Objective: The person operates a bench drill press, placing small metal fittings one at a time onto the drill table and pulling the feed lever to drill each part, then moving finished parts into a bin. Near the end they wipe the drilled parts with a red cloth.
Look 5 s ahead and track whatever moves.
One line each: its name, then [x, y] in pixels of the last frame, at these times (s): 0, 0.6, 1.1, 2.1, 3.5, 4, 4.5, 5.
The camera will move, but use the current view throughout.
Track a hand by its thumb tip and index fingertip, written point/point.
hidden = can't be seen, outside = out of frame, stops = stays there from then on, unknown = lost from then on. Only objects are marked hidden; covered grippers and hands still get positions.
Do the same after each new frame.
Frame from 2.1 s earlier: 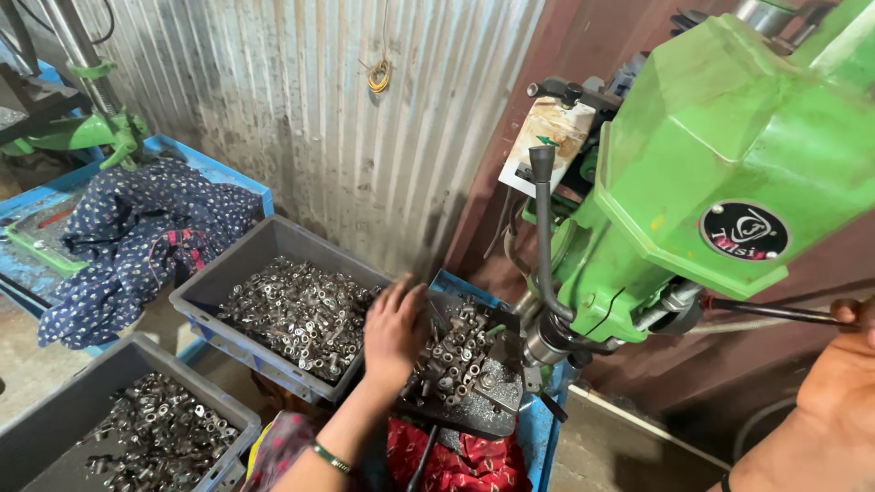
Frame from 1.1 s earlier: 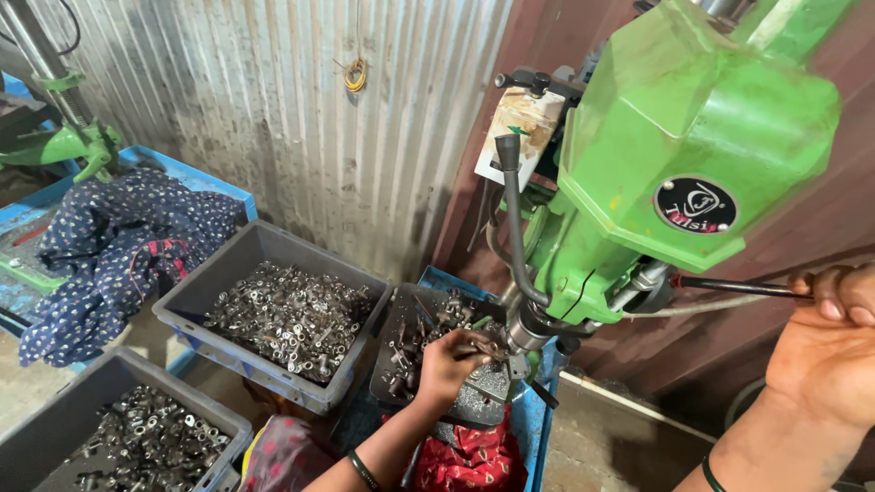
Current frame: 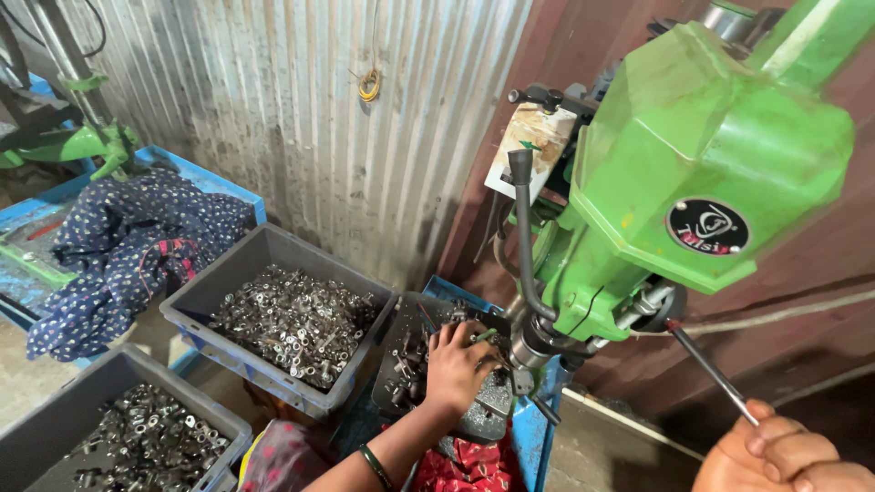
drill press feed lever: [714, 372] [752, 314] [755, 288] [746, 327] [765, 290] [717, 376] [758, 303] [756, 306]
left hand: [497, 367]/[494, 353] [479, 332]/[468, 331] [483, 362]/[484, 350] [496, 370]/[496, 357] [497, 371]/[498, 355] [498, 374]/[496, 357] [413, 326]/[407, 300] [453, 351]/[446, 338]
right hand: [812, 471]/[789, 477] outside/[853, 367] outside/[869, 308] outside/[852, 385] outside [782, 432]/[783, 459] outside/[856, 324] outside/[872, 338]

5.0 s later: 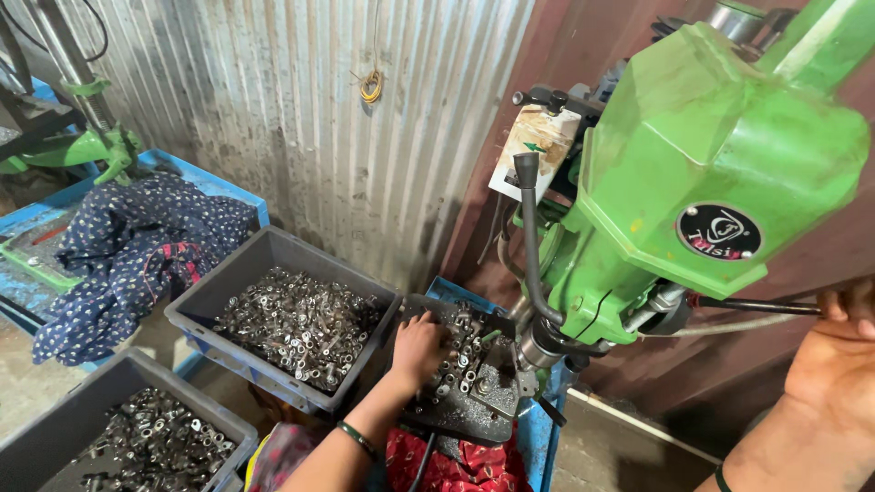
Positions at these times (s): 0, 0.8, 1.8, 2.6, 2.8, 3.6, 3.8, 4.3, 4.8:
drill press feed lever: [763, 306] [757, 306] [753, 304] [714, 369] [709, 372] [764, 299] [761, 299] [750, 340] [720, 375]
left hand: [458, 352]/[450, 339] [432, 341]/[441, 322] [494, 379]/[492, 358] [492, 368]/[496, 355] [495, 369]/[498, 354] [492, 368]/[490, 356] [490, 378]/[491, 364] [497, 370]/[498, 361] [496, 367]/[498, 358]
right hand: outside outside outside [874, 483]/[820, 484] outside outside outside outside/[860, 428] [797, 456]/[790, 476]

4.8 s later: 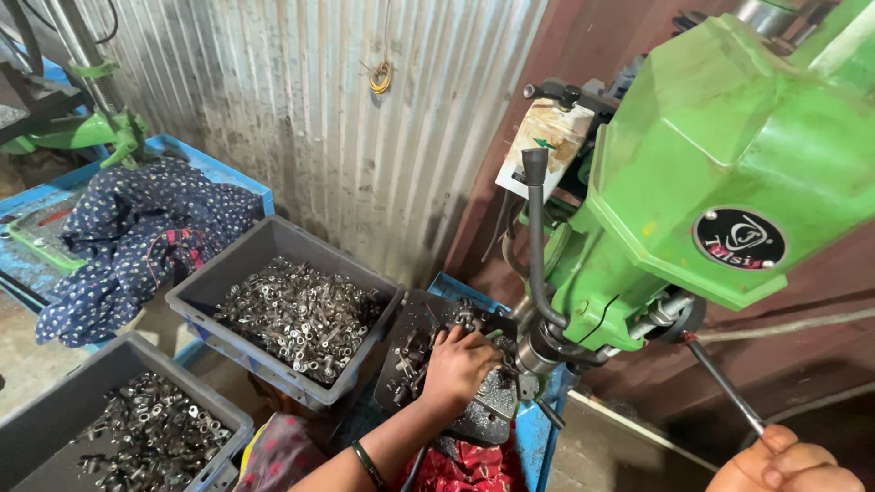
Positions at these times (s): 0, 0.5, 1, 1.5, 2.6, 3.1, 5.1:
drill press feed lever: [726, 385] [773, 319] [773, 321] [763, 322] [718, 381] [754, 360] [725, 384]
small metal fitting: hidden hidden hidden [493, 357] [500, 363] [510, 364] hidden
left hand: [497, 366]/[499, 357] [445, 338]/[444, 319] [479, 365]/[470, 354] [485, 363]/[483, 357] [487, 367]/[484, 357] [503, 359]/[494, 361] [482, 377]/[502, 353]
right hand: [803, 472]/outside outside outside outside [808, 481]/outside outside/[870, 442] [791, 448]/[785, 464]

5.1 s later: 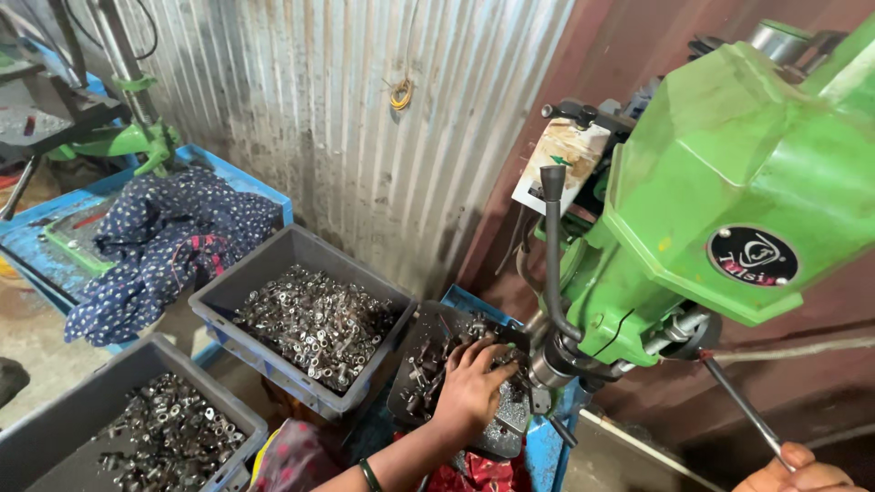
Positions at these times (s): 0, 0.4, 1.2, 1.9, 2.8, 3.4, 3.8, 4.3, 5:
drill press feed lever: [744, 407] [788, 329] [785, 337] [776, 335] [769, 335] [731, 405] [758, 379] [776, 325] [769, 367]
left hand: [493, 391]/[514, 367] [494, 369]/[499, 363] [501, 356]/[500, 358] [478, 369]/[490, 370] [503, 388]/[502, 374] [506, 381]/[503, 370] [488, 365]/[498, 363] [496, 369]/[497, 366] [503, 385]/[507, 371]
right hand: [813, 476]/outside outside outside outside outside outside outside/[870, 489] outside outside

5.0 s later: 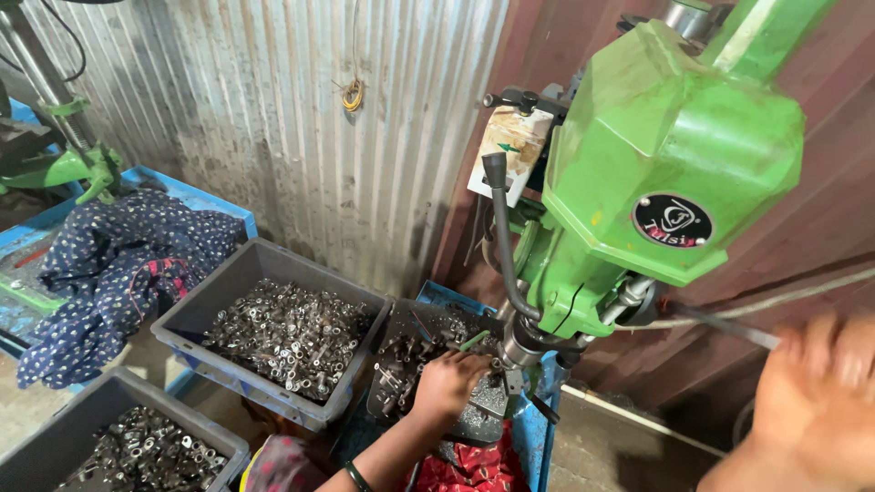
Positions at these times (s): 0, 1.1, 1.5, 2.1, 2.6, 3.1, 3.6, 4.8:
drill press feed lever: [725, 324] [745, 281] [729, 292] [725, 294] [726, 295] [723, 293] [722, 301] [715, 305]
left hand: [485, 374]/[487, 360] [415, 327]/[417, 304] [441, 333]/[440, 328] [455, 329]/[456, 318] [489, 374]/[484, 352] [489, 371]/[480, 353] [489, 372]/[489, 357] [488, 352]/[480, 354]
right hand: [870, 390]/[843, 413] [866, 267]/[865, 305] [857, 292]/[855, 335] outside/[866, 338] outside/[869, 337] outside/[871, 327] outside/[852, 357] outside/[862, 356]

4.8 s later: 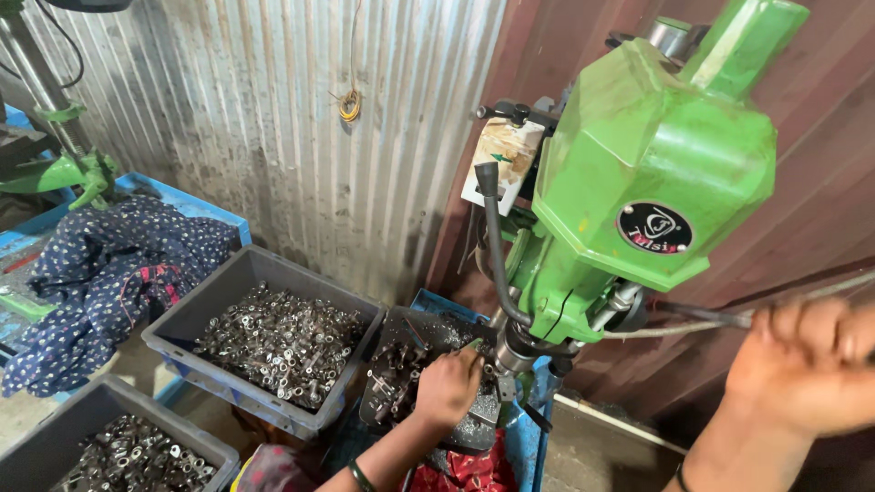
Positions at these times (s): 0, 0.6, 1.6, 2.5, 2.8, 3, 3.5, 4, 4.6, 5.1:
drill press feed lever: [703, 313] [711, 306] [721, 302] [714, 306] [715, 306] [714, 305] [722, 311] [715, 308] [685, 366] [725, 312]
left hand: [482, 361]/[473, 362] [477, 386]/[474, 374] [442, 360]/[446, 331] [456, 342]/[461, 331] [463, 365]/[469, 354] [461, 356]/[471, 352] [481, 376]/[472, 362] [493, 383]/[481, 370] [489, 378]/[480, 371] [484, 370]/[478, 371]
right hand: outside/[845, 363] [867, 316]/[841, 350] [842, 308]/[830, 346] [837, 302]/[826, 345] [843, 297]/[836, 346] [841, 296]/[832, 347] [855, 313]/[844, 356] [840, 309]/[837, 348] [794, 472]/[770, 481] [849, 313]/[839, 353]

